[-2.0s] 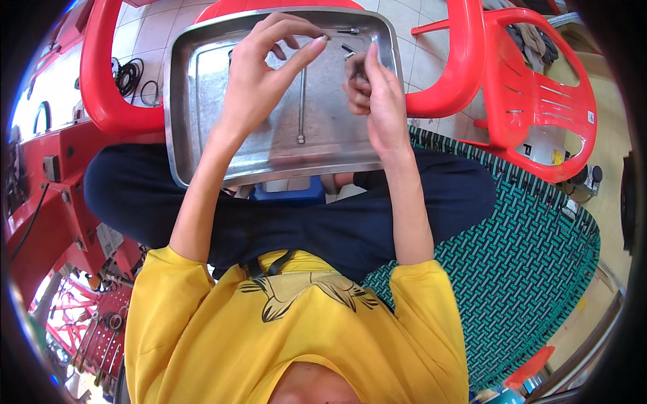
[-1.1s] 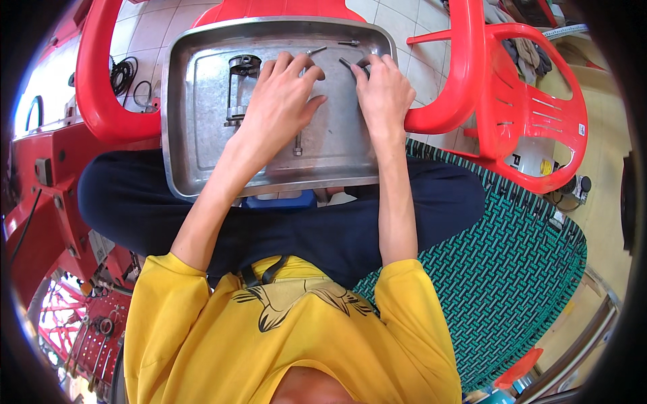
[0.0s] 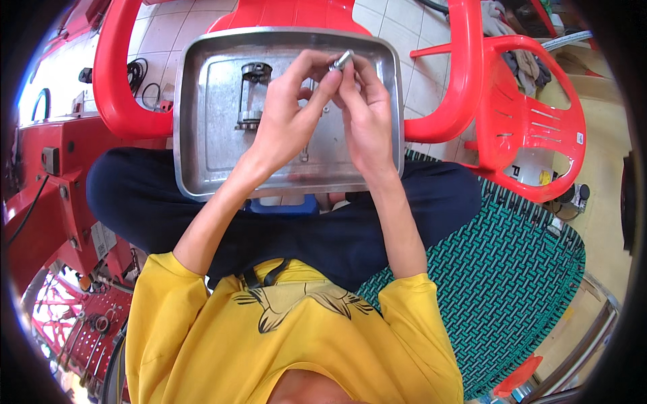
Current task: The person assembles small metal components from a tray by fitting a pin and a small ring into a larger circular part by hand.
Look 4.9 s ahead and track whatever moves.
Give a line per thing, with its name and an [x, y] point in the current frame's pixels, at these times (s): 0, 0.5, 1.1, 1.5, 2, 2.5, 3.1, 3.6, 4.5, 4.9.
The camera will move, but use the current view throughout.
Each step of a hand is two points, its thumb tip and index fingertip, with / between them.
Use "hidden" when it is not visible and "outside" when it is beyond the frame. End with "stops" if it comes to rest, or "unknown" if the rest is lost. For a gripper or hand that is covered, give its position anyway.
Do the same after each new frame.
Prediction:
long silver bolt: [342, 61] [360, 88] [363, 90] [357, 87] [349, 81] [347, 78] [344, 82] [343, 88] [335, 81] [334, 82]
left hand: [339, 79]/[339, 65] [337, 91]/[342, 78] [342, 87]/[334, 85] [335, 76]/[328, 90] [336, 74]/[321, 78] [335, 72]/[322, 77] [333, 74]/[324, 77] [334, 78]/[324, 79] [327, 72]/[317, 76] [326, 72]/[314, 77]
right hand: [344, 70]/[329, 60] [348, 88]/[355, 86] [347, 89]/[347, 93] [343, 93]/[357, 76] [372, 81]/[364, 70] [399, 76]/[376, 67] [396, 72]/[369, 69] [401, 72]/[368, 68] [398, 73]/[368, 71] [393, 74]/[372, 64]

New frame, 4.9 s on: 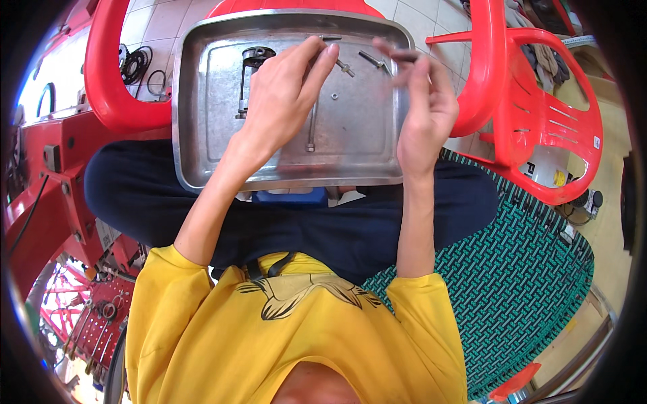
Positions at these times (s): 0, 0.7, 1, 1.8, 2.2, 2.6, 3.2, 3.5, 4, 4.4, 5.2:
long silver bolt: [344, 67] [341, 60] [336, 58] [332, 57] [344, 62] [347, 64] [348, 64] [346, 63] [342, 61] [354, 60] [359, 63]
left hand: [334, 56]/[322, 61] [329, 48]/[318, 58] [325, 47]/[314, 58] [325, 44]/[315, 64] [332, 48]/[327, 67] [337, 52]/[330, 68] [337, 51]/[331, 66] [335, 50]/[330, 64] [332, 47]/[328, 65] [345, 64]/[341, 60] [350, 69]/[341, 81]
right hand: [409, 60]/[385, 48] [411, 68]/[368, 63] [403, 63]/[385, 42] [385, 57]/[373, 44] [353, 64]/[354, 63] [336, 76]/[353, 57] [346, 74]/[359, 54] [349, 66]/[357, 52] [393, 51]/[354, 60] [366, 59]/[355, 66] [355, 70]/[360, 65]

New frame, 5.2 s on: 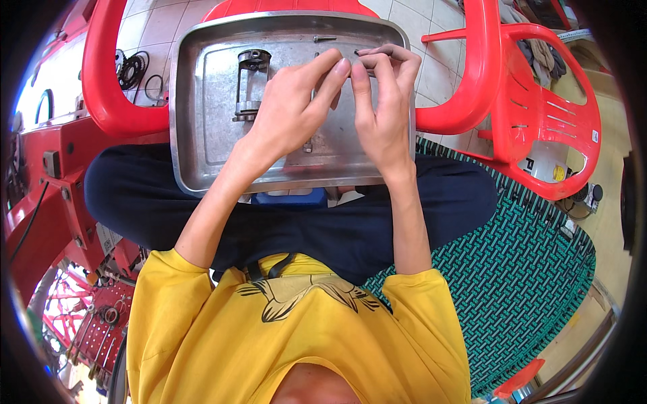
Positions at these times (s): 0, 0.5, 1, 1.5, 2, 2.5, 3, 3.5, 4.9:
long silver bolt: [354, 62] [358, 64] [355, 73] [348, 64] [343, 62] [347, 63] [345, 69] [350, 77] hidden
left hand: [345, 69]/[337, 81] [337, 59]/[332, 85] [343, 69]/[333, 75] [333, 62]/[322, 69] [327, 58]/[319, 68] [330, 59]/[322, 64] [330, 58]/[323, 65] [338, 63]/[331, 64] [338, 63]/[328, 82]
right hand: [350, 70]/[355, 64] [347, 66]/[355, 56] [364, 62]/[361, 60] [357, 64]/[351, 56] [365, 68]/[355, 56] [376, 58]/[363, 48] [375, 57]/[365, 53] [363, 62]/[346, 75] [342, 70]/[348, 68]

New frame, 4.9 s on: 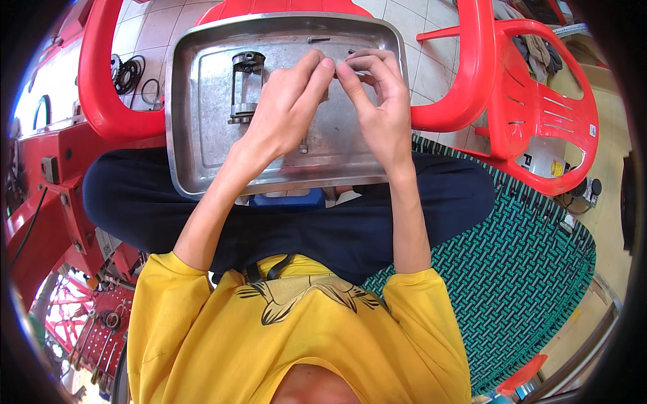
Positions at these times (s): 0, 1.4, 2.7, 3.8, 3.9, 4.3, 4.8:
left hand: [331, 64]/[322, 83] [342, 72]/[339, 61] [337, 65]/[333, 61] [334, 66]/[332, 66] [340, 69]/[336, 58] [343, 77]/[339, 58] [340, 74]/[332, 63]
right hand: [336, 70]/[342, 68] [343, 74]/[355, 60] [344, 71]/[359, 58] stops

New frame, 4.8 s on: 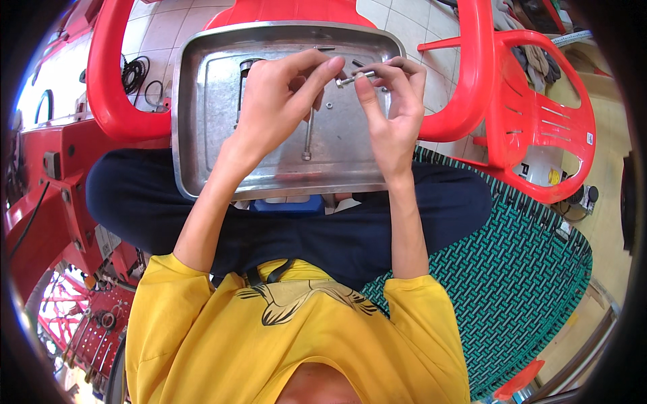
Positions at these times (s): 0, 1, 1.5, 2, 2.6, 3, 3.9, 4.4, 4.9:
long silver bolt: [355, 79] [354, 79] [348, 74] [343, 77] [333, 72] stops
left hand: [342, 84]/[334, 72] [339, 87]/[333, 78] [333, 80]/[325, 68] [329, 70]/[323, 88] [320, 60]/[313, 91] stops
right hand: [350, 81]/[363, 70] [353, 83]/[361, 75] [344, 79]/[355, 72] [341, 81]/[351, 71] [329, 81]/[345, 59] [328, 78]/[345, 63] [325, 83]/[342, 70] [332, 78]/[347, 62] [336, 77]/[347, 65]

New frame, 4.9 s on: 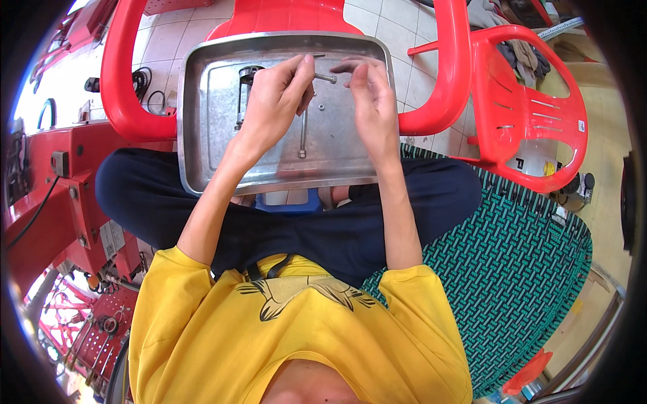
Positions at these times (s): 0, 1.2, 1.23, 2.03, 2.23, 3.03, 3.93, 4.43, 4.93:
long silver bolt: [323, 77] [319, 72] [319, 72] [315, 107] [313, 112] stops
small silver hex nut: [333, 79] [312, 92] [312, 92] [312, 92] [312, 92] [312, 92] [312, 92] hidden hidden
left hand: [313, 60]/[308, 89] [305, 55]/[303, 88] [304, 55]/[304, 87] [310, 104]/[307, 95] [310, 105]/[310, 96] [294, 79]/[305, 64] [307, 101]/[318, 77] [307, 111]/[321, 78] [306, 119]/[322, 82]
right hand: [326, 79]/[337, 68] [402, 64]/[363, 64] [406, 65]/[367, 63] [421, 69]/[411, 61] [417, 67]/[411, 58] [418, 67]/[411, 60] [413, 67]/[407, 60] stops

